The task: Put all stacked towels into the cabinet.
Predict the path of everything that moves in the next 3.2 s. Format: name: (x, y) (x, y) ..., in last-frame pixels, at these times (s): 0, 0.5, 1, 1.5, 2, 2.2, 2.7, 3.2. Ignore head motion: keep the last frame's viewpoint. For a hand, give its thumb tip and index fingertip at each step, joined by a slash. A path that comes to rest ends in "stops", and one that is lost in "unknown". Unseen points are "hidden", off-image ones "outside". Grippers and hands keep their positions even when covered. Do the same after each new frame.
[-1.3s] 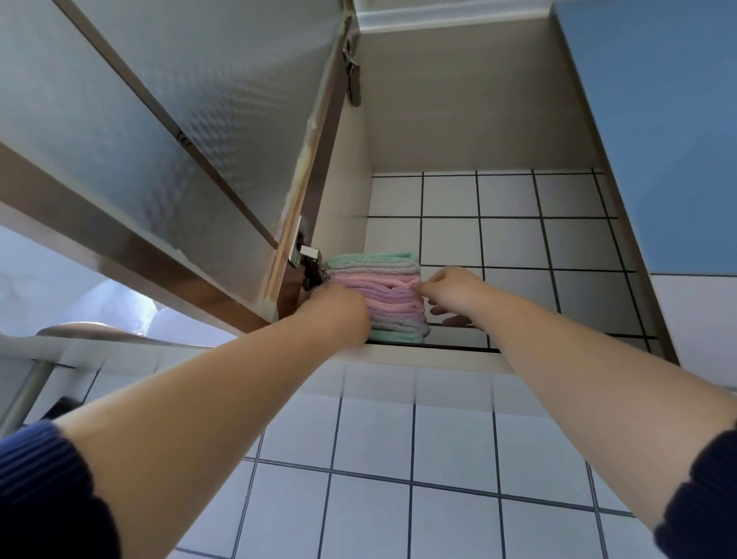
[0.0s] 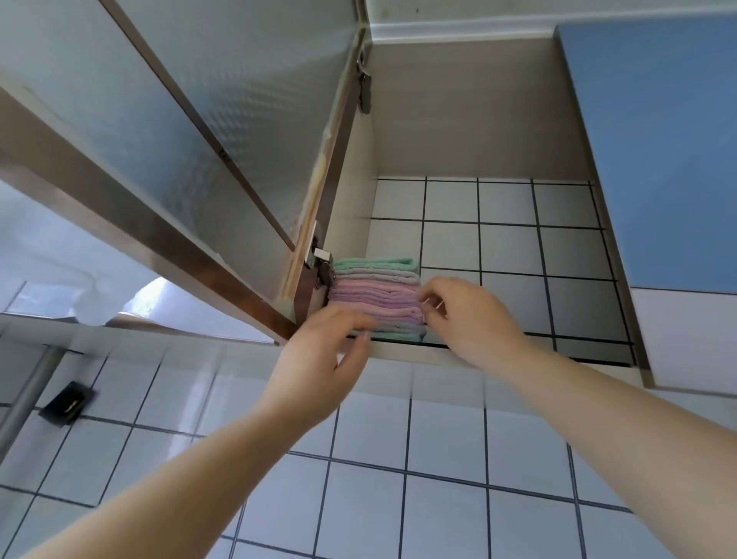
blue and white cabinet door: (201, 133) (201, 133) (227, 51) (455, 56) (457, 126) (461, 147) (444, 181) (438, 188)
left hand: (367, 332)/(381, 322) (219, 367)/(136, 290) (188, 314)/(146, 238) (359, 345)/(326, 230) (465, 403)/(475, 339) (470, 410)/(482, 337) (472, 430)/(478, 354) (473, 433)/(478, 353)
right hand: (425, 302)/(417, 298) (351, 430)/(332, 372) (133, 333)/(85, 255) (364, 369)/(315, 236) (552, 454)/(533, 337) (549, 469)/(535, 351) (507, 448)/(510, 349) (514, 475)/(520, 371)

